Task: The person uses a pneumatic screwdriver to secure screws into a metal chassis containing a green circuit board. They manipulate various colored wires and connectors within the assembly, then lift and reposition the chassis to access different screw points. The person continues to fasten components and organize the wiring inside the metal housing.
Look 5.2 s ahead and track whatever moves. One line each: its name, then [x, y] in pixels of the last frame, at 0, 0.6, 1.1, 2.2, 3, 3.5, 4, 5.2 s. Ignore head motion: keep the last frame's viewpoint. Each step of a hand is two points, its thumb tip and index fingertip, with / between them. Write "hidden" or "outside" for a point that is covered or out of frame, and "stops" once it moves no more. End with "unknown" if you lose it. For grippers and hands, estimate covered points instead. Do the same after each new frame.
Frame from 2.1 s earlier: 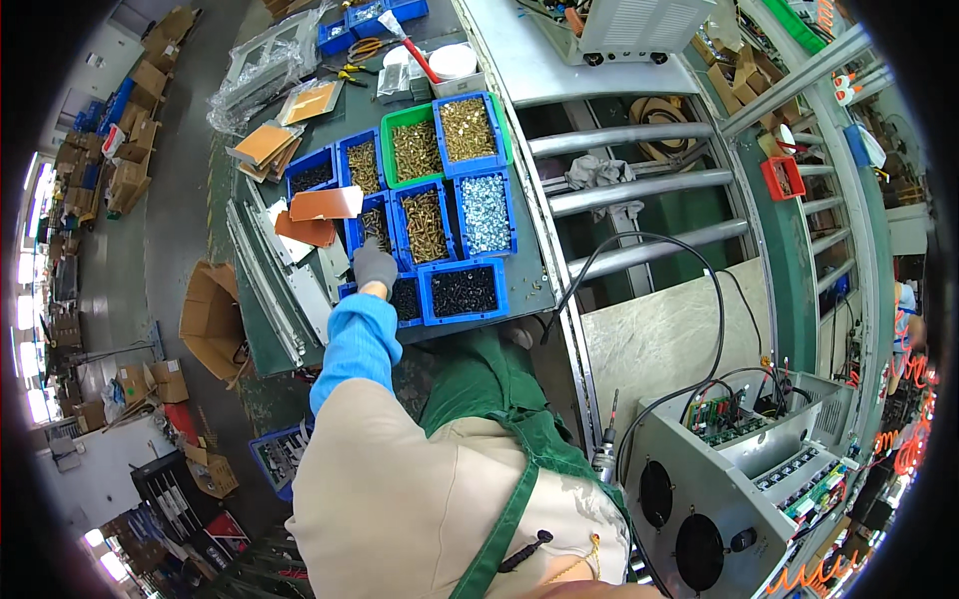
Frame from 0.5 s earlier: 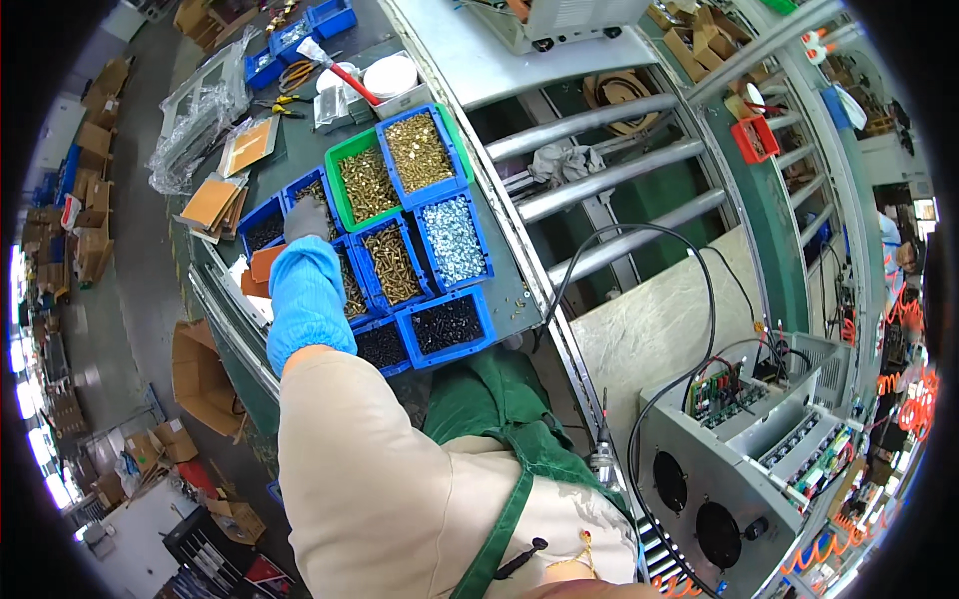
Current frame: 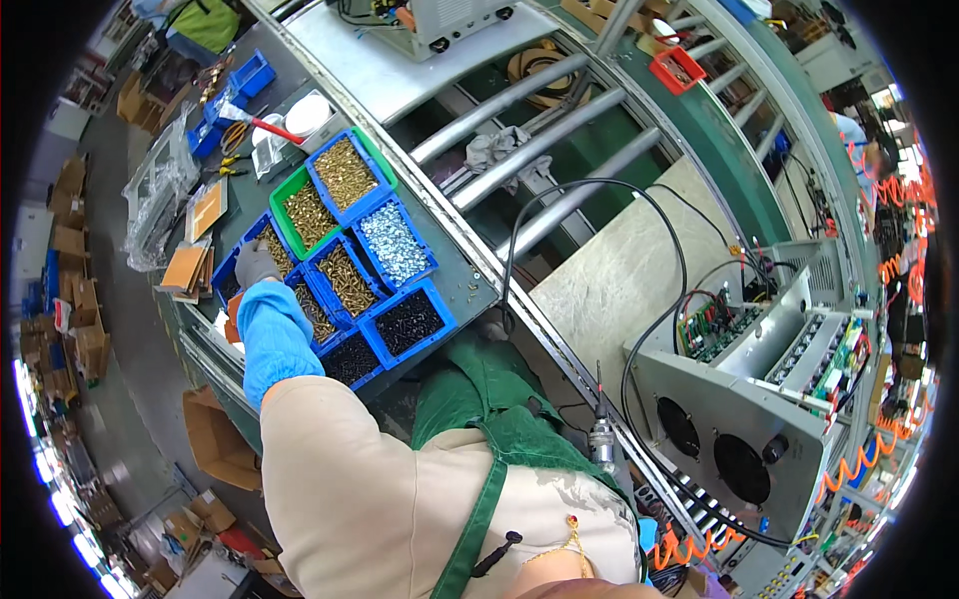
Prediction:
silver pneumatic screwdriver: [601, 440] [609, 485] [587, 474] [596, 508] [679, 524] [672, 533] [669, 569] [673, 578]
left hand: [264, 238]/[256, 240] [585, 320]/[587, 312] [628, 216]/[624, 190] [656, 263]/[654, 265] [784, 445]/[763, 444] [772, 474]/[761, 466] [797, 549]/[784, 535] [826, 508]/[843, 511]
right hand: [602, 477]/[610, 441] [606, 514]/[615, 475] [601, 492]/[610, 465] [575, 527]/[601, 498] [642, 568]/[687, 514] [636, 582]/[686, 515] outside/[692, 566] outside/[687, 572]

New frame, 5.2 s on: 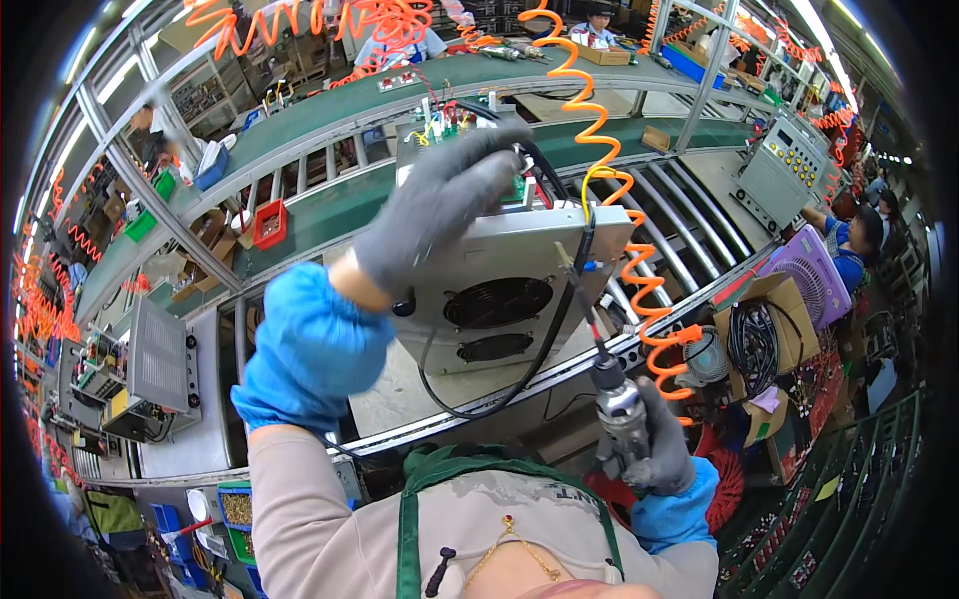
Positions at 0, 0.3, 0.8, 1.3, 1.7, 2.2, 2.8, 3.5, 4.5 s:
silver pneumatic screwdriver: [619, 406] [656, 424] [650, 423] [644, 407] [649, 404] [660, 401] [646, 403] [600, 474] [593, 440]
left hand: [510, 191]/[533, 148] [553, 227]/[602, 206] [559, 214]/[591, 209] [566, 258]/[600, 220] [568, 254]/[606, 224] [573, 254]/[614, 220] [587, 252]/[594, 216] [407, 396]/[406, 394] [519, 298]/[536, 307]
right hand: [629, 487]/[634, 377] [658, 495]/[671, 397] [647, 480]/[661, 403] [642, 456]/[658, 386] [650, 447]/[664, 376] [691, 413]/[673, 364] [681, 420]/[657, 374] [602, 504]/[615, 456] [580, 504]/[607, 422]

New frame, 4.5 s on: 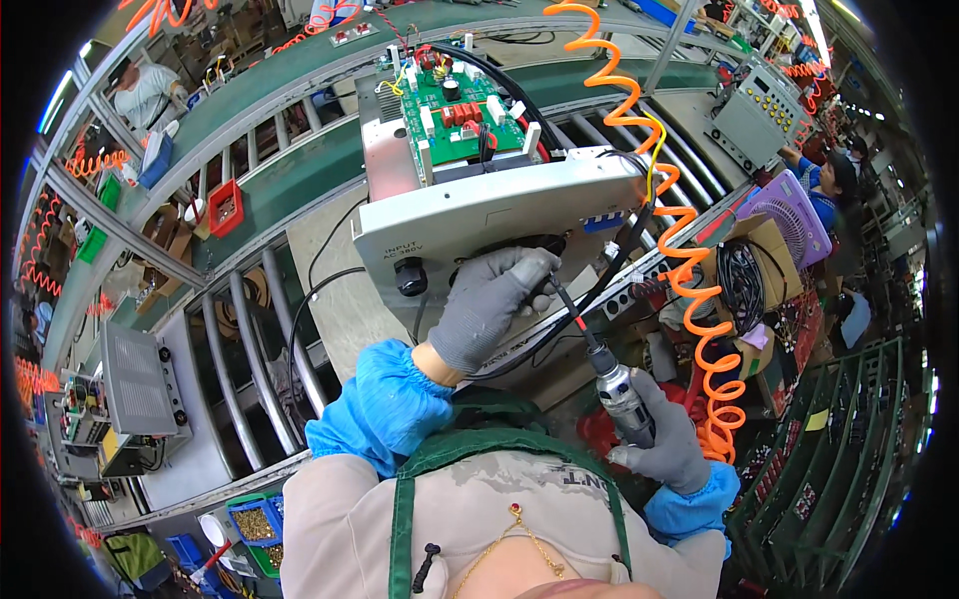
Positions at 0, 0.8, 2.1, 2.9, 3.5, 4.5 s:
silver pneumatic screwdriver: [619, 397] [611, 402] [629, 374] [635, 376] [632, 382] [626, 415]
left hand: [543, 258]/[557, 265] [544, 259]/[573, 253] [595, 172]/[621, 181] [598, 178]/[635, 177] [561, 365]/[565, 356] [586, 253]/[581, 270]
right hand: [615, 464]/[630, 376] [619, 466]/[625, 366] [643, 426]/[640, 347] [637, 426]/[647, 346] [633, 429]/[644, 349] [627, 469]/[635, 383]

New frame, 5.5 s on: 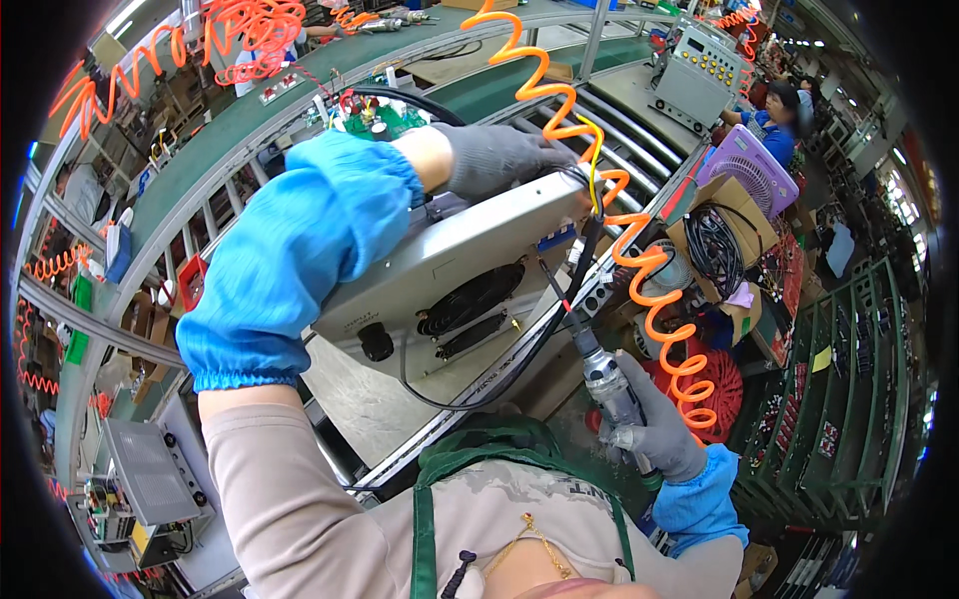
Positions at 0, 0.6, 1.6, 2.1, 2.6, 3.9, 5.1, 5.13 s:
silver pneumatic screwdriver: [607, 386] [610, 386] [634, 404] [612, 284] hidden hidden hidden hidden
grey metal chassis with green circuit board: [442, 252] [442, 252] [442, 252] [473, 200] [432, 206] [382, 215] [428, 230] [425, 228]
black power cable: [313, 332] [313, 332] [313, 332] [313, 332] [313, 332] [313, 332] [332, 318] [330, 318]
left hand: [515, 185]/[572, 165] [541, 188]/[573, 183] [444, 221]/[497, 156] [432, 307]/[453, 210] [464, 265]/[456, 226] [389, 332]/[355, 267] [334, 466]/[333, 474] [334, 466]/[335, 473]
right hand: [615, 440]/[616, 357] [639, 428]/[618, 353] [658, 438]/[639, 372] [613, 319]/[617, 317] [584, 298]/[589, 292] [636, 202]/[615, 184] [635, 222]/[597, 208] [634, 223]/[598, 207]

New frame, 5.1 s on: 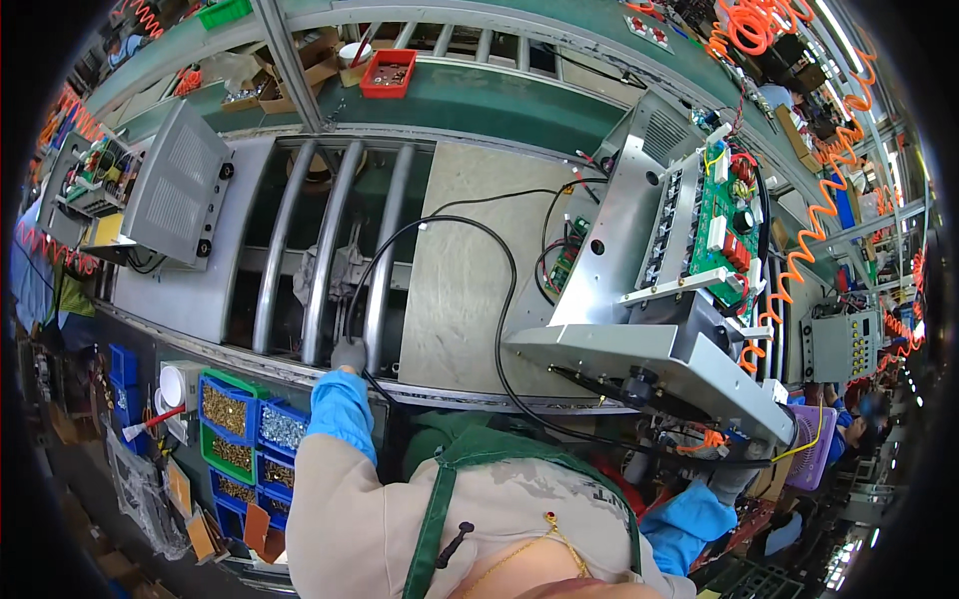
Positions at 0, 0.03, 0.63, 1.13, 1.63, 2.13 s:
grey metal chassis with green circuit board: [667, 285] [666, 281] [677, 305] [725, 337] [694, 270] [674, 243]
black power cable: [482, 226] [481, 224] [454, 264] [553, 456] [553, 456] hidden
left hand: [356, 335]/[345, 338] [357, 335]/[349, 339] [438, 442]/[426, 438] [663, 340]/[639, 276] [550, 117]/[508, 79] [660, 382]/[646, 360]
right hand: [776, 440]/[763, 401] [775, 439]/[764, 401] [734, 418]/[756, 381] [737, 416]/[749, 388] [674, 378]/[676, 360] [765, 261]/[773, 250]

